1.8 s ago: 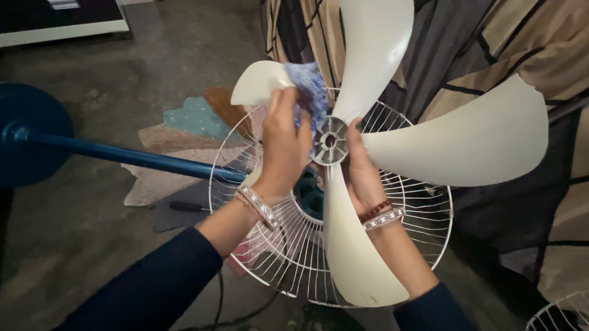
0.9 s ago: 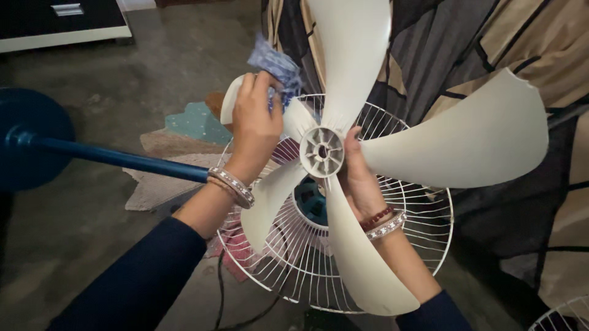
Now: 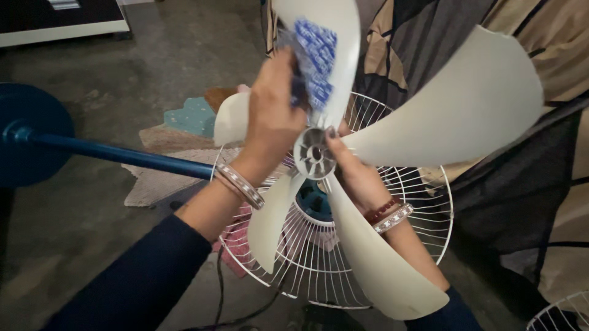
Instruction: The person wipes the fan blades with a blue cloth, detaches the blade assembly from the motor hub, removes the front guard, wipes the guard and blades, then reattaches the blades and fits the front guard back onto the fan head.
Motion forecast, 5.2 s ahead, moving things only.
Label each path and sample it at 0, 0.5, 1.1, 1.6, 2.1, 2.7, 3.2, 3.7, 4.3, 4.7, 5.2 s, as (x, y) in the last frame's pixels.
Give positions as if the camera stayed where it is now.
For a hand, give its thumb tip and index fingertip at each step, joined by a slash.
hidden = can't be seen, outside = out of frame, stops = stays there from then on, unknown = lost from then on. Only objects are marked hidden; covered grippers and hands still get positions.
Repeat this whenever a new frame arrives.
white five-blade fan rotor: (316, 154) (320, 156) (355, 139) (363, 142) (348, 148) (327, 151) (384, 129) (351, 140) (371, 133) (349, 135) (351, 133)
blue patterned cloth: (310, 63) (331, 57) (362, 102) (293, 99) (324, 115) (267, 95) (338, 134) (306, 146) (361, 127) (344, 133) (356, 128)
left hand: (302, 91)/(297, 50) (309, 86)/(328, 67) (345, 134)/(361, 119) (270, 111)/(281, 103) (327, 139)/(327, 116) (263, 108)/(265, 87) (328, 164)/(341, 155) (323, 159)/(341, 135) (362, 176)/(375, 167) (345, 138)/(357, 128) (355, 131)/(368, 120)
right hand: (333, 138)/(323, 127) (334, 142)/(325, 129) (367, 134)/(351, 127) (400, 124)/(351, 115) (390, 125)/(353, 124) (364, 125)/(319, 129) (442, 107)/(389, 105) (397, 121)/(352, 121) (416, 119)/(378, 107) (362, 136)/(365, 107) (337, 154)/(365, 101)

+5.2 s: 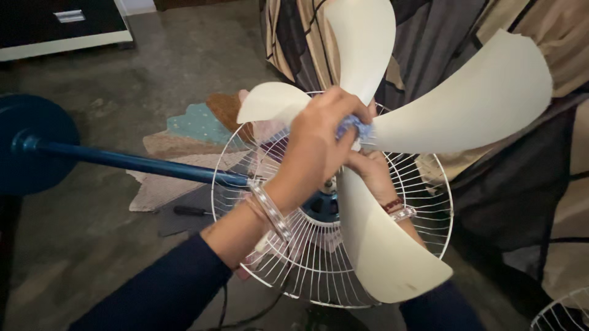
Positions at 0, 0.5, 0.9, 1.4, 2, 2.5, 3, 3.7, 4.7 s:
white five-blade fan rotor: (350, 133) (313, 148) (337, 134) (370, 132) (366, 128) (365, 119) (335, 86) (343, 129) (330, 131)
blue patterned cloth: (353, 128) (446, 130) (361, 100) (369, 131) (337, 124) (297, 129) (294, 107) (295, 135) (330, 122)
left hand: (352, 131)/(365, 120) (471, 178)/(499, 170) (339, 116)/(356, 104) (354, 156)/(375, 136) (332, 143)/(349, 130) (327, 143)/(337, 119) (306, 109)/(303, 90) (299, 141)/(298, 119) (327, 148)/(343, 128)
right hand: (336, 155)/(363, 101) (320, 173)/(330, 146) (332, 156)/(328, 144) (392, 124)/(375, 104) (424, 116)/(394, 90) (388, 111)/(372, 99) (349, 129)/(364, 118) (346, 139)/(355, 147) (337, 164)/(348, 150)

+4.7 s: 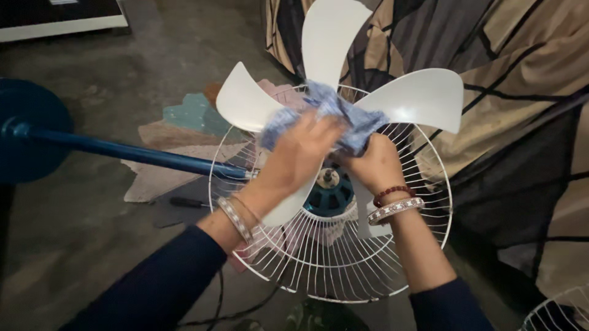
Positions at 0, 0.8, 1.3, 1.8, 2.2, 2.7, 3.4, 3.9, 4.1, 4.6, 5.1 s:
white five-blade fan rotor: (329, 127) (329, 131) (339, 127) (327, 132) (328, 124) (345, 119) (336, 126) (332, 130) (330, 125) (320, 129) (309, 121)
blue patterned cloth: (329, 118) (252, 97) (279, 101) (277, 114) (314, 100) (348, 101) (325, 115) (344, 111) (406, 102) (386, 111) (346, 112)
left hand: (325, 144)/(342, 124) (246, 98)/(253, 87) (293, 116)/(294, 107) (292, 125)/(298, 108) (336, 122)/(331, 106) (314, 127)/(300, 116) (321, 139)/(309, 145) (320, 132)/(304, 125) (319, 125)/(305, 117) (309, 124)/(299, 131) (299, 117)/(289, 119)
right hand: (336, 160)/(347, 146) (330, 158)/(345, 137) (344, 137)/(356, 135) (338, 135)/(347, 140) (354, 123)/(340, 132) (371, 120)/(359, 133) (344, 135)/(340, 94) (369, 140)/(361, 112) (415, 128)/(429, 97) (371, 151)/(355, 117) (342, 151)/(325, 123)

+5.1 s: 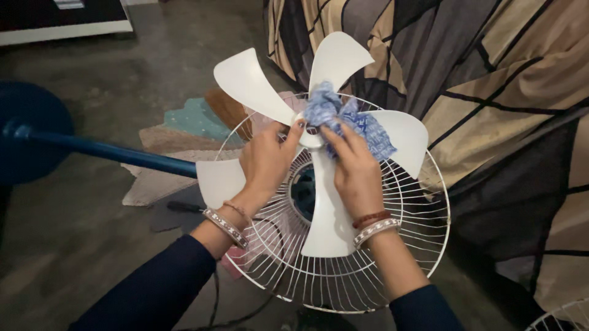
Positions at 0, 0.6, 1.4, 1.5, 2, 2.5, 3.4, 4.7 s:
white five-blade fan rotor: (311, 129) (300, 116) (334, 177) (331, 175) (330, 177) (329, 179) (323, 179) (320, 188)
blue patterned cloth: (348, 121) (357, 171) (358, 219) (356, 218) (354, 220) (356, 211) (294, 167) (138, 220)
left hand: (301, 125)/(292, 126) (289, 118)/(278, 113) (323, 181)/(313, 178) (321, 181)/(312, 179) (319, 180)/(311, 181) (323, 174)/(316, 163) (280, 172)/(293, 161) (152, 214)/(159, 207)
right hand: (343, 159)/(327, 131) (343, 164)/(371, 153) (350, 203)/(357, 194) (347, 201)/(355, 194) (347, 202)/(354, 196) (354, 180)/(358, 164) (311, 191)/(329, 162) (174, 209)/(175, 205)

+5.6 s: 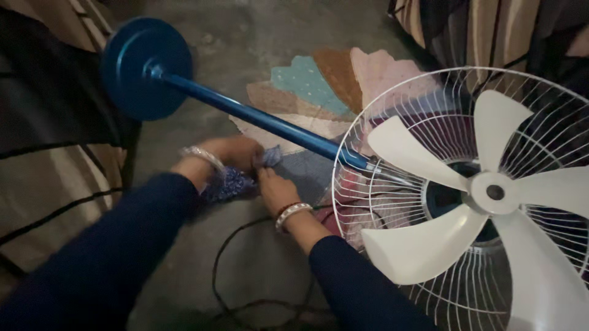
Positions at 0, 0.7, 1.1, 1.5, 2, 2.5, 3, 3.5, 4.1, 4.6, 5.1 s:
white five-blade fan rotor: (493, 193) (493, 193) (502, 194) (493, 186) (500, 189) (507, 196) (505, 191) (504, 190) (497, 194) stops
black-handled screwdriver: hidden (462, 106) outside outside outside outside outside outside outside outside outside
left hand: (253, 172)/(252, 164) (450, 104)/(460, 70) (559, 159)/(575, 124) (537, 164)/(554, 135) (544, 157)/(533, 133) (572, 168)/(554, 144) (556, 169)/(535, 150) (534, 170)/(533, 151) (542, 171)/(582, 143) (540, 167)/(563, 140) (537, 166)/(572, 130)
right hand: (267, 182)/(262, 171) (443, 133)/(446, 114) (492, 207)/(512, 171) (480, 201)/(503, 165) (481, 202)/(505, 169) (488, 209)/(515, 174) (486, 207)/(513, 172) (486, 209)/(509, 173) (480, 213)/(506, 175) (480, 212)/(505, 176) (482, 206)/(508, 168)

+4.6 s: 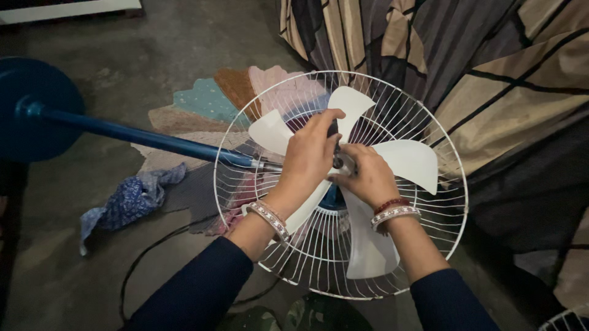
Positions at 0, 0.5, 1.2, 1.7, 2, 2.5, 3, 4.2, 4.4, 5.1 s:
black-handled screwdriver: (334, 136) (338, 130) (344, 130) (347, 137) (343, 136) (339, 142) (333, 149) (340, 140) (341, 141) (343, 136)
left hand: (336, 136)/(340, 115) (338, 136)/(344, 108) (343, 132)/(352, 111) (343, 131)/(359, 114) (348, 132)/(355, 120) (338, 139)/(348, 125) (330, 153)/(342, 140) (343, 141)/(349, 124) (341, 141)/(350, 127) (340, 137)/(352, 115)
right hand: (333, 181)/(343, 150) (333, 176)/(343, 144) (332, 174)/(339, 146) (331, 176)/(340, 145) (332, 176)/(341, 144) (332, 178)/(341, 147) (332, 177)/(342, 147) (343, 164)/(342, 144) (348, 153)/(343, 141) (343, 152)/(349, 138)

